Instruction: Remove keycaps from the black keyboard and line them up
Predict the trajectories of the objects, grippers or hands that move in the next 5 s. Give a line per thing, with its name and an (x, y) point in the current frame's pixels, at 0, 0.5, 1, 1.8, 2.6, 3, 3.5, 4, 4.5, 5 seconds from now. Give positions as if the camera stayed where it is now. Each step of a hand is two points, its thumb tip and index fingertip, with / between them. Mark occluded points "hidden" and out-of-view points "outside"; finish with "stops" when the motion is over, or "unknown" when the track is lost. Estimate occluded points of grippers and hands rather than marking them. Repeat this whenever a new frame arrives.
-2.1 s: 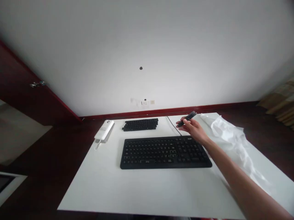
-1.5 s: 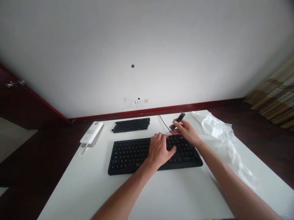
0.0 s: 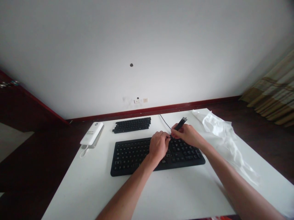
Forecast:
black pen-shaped prying tool: (180, 125) (177, 125) (171, 123) (180, 124) (151, 122) (162, 125) (168, 127) (167, 127) (167, 126) (198, 122)
black keycap: (170, 137) (170, 137) (170, 137) (170, 129) (169, 136) (170, 130) (157, 118) stops
left hand: (168, 139)/(169, 138) (168, 139)/(169, 138) (169, 139)/(169, 139) (172, 137)/(166, 122) (154, 126)/(158, 127) (163, 131)/(164, 129) (167, 134)/(168, 133) (167, 133)/(168, 133) (167, 134)/(166, 129) (172, 141)/(172, 136)
right hand: (172, 131)/(173, 134) (170, 131)/(172, 136) (169, 130)/(173, 134) (171, 125)/(171, 126) (171, 139)/(169, 138) (170, 132)/(168, 133) (158, 119)/(157, 119) (158, 119)/(156, 118) (165, 132)/(163, 129) (190, 120)/(189, 126)

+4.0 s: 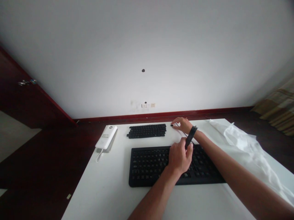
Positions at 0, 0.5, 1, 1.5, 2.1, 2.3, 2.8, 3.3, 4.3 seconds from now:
black pen-shaped prying tool: (190, 137) (189, 136) (225, 134) (228, 135) (223, 135) (225, 136) (218, 134) (213, 137) (202, 133)
left hand: (191, 144)/(190, 143) (190, 145)/(188, 139) (194, 152)/(193, 147) (194, 149)/(194, 148) stops
right hand: (173, 126)/(172, 125) (193, 143)/(186, 138) (216, 132)/(213, 138) (212, 137)/(213, 141) (211, 136)/(211, 142) (211, 137)/(209, 140) (206, 137)/(208, 140) (202, 139)/(202, 140) (194, 138)/(198, 145)

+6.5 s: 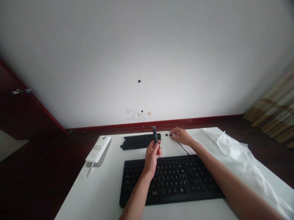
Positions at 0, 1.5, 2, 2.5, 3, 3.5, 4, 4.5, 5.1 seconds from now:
black pen-shaped prying tool: (155, 136) (155, 136) (155, 137) (182, 150) (204, 142) (201, 143) (203, 144) (205, 142) (204, 149)
left hand: (159, 142)/(161, 143) (159, 142)/(160, 143) (159, 142)/(160, 143) (178, 156)/(178, 149) (181, 162)/(181, 153) (202, 187)/(190, 164) (205, 187)/(191, 165) (199, 180)/(191, 165) (192, 177)/(190, 166)
right hand: (173, 137)/(171, 135) (171, 135)/(170, 133) (170, 135)/(170, 134) (175, 155)/(171, 149) (197, 141)/(190, 140) (193, 144)/(194, 151) (194, 147)/(191, 145) (196, 145)/(192, 142) (196, 155)/(193, 155)

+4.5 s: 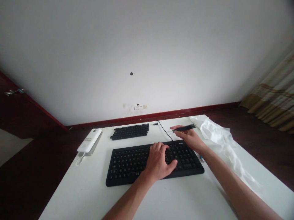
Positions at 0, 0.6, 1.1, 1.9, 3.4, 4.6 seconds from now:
black pen-shaped prying tool: (184, 128) (181, 134) (177, 136) (179, 136) (187, 124) (187, 124)
black keycap: hidden hidden (171, 149) (171, 149) (160, 136) (156, 127)
left hand: (176, 161)/(170, 149) (170, 159)/(170, 150) (171, 161)/(172, 152) (171, 160)/(173, 150) (159, 138)/(160, 135) (155, 129)/(156, 129)
right hand: (175, 132)/(173, 129) (173, 139)/(172, 140) (170, 142)/(169, 144) (175, 144)/(171, 146) (180, 124)/(178, 127) (180, 125)/(177, 127)

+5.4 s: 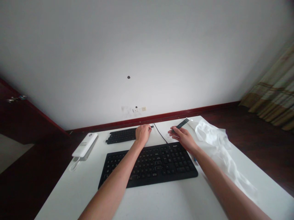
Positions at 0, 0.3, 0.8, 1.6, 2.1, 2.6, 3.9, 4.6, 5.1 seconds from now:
black pen-shaped prying tool: (181, 125) (180, 125) (180, 125) (176, 132) (172, 135) (170, 141) (182, 127) stops
black keycap: hidden hidden hidden hidden (165, 152) (165, 152) (164, 152) (154, 137) (153, 132)
left hand: (151, 130)/(151, 130) (151, 130)/(151, 130) (164, 143)/(161, 140) (173, 162)/(167, 151) (174, 162)/(167, 153) (175, 166)/(169, 157) (167, 154)/(166, 150) (154, 139)/(154, 135) (153, 133)/(155, 134)
right hand: (172, 127)/(171, 129) (172, 127)/(171, 129) (172, 127)/(171, 129) (167, 139)/(169, 140) (165, 143)/(167, 145) (165, 149)/(165, 150) (172, 129)/(172, 129) stops

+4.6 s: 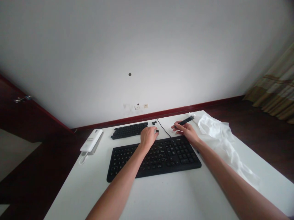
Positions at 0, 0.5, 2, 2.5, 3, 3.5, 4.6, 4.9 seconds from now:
black pen-shaped prying tool: (185, 122) (184, 122) (184, 121) (175, 128) (172, 131) (171, 133) (175, 135) (177, 128)
black keycap: (158, 131) (157, 127) (156, 124) stops
left hand: (158, 133)/(157, 130) (157, 128)/(158, 129) (165, 135)/(163, 133) (178, 162)/(169, 148) (181, 167)/(169, 150) (179, 166)/(170, 151) (180, 168)/(171, 151) (170, 158)/(167, 147)
right hand: (175, 123)/(175, 124) (174, 124)/(174, 125) (174, 123)/(175, 124) (168, 136)/(169, 137) (166, 140)/(167, 141) (165, 143)/(166, 144) (170, 146)/(170, 145) (169, 135)/(169, 135)

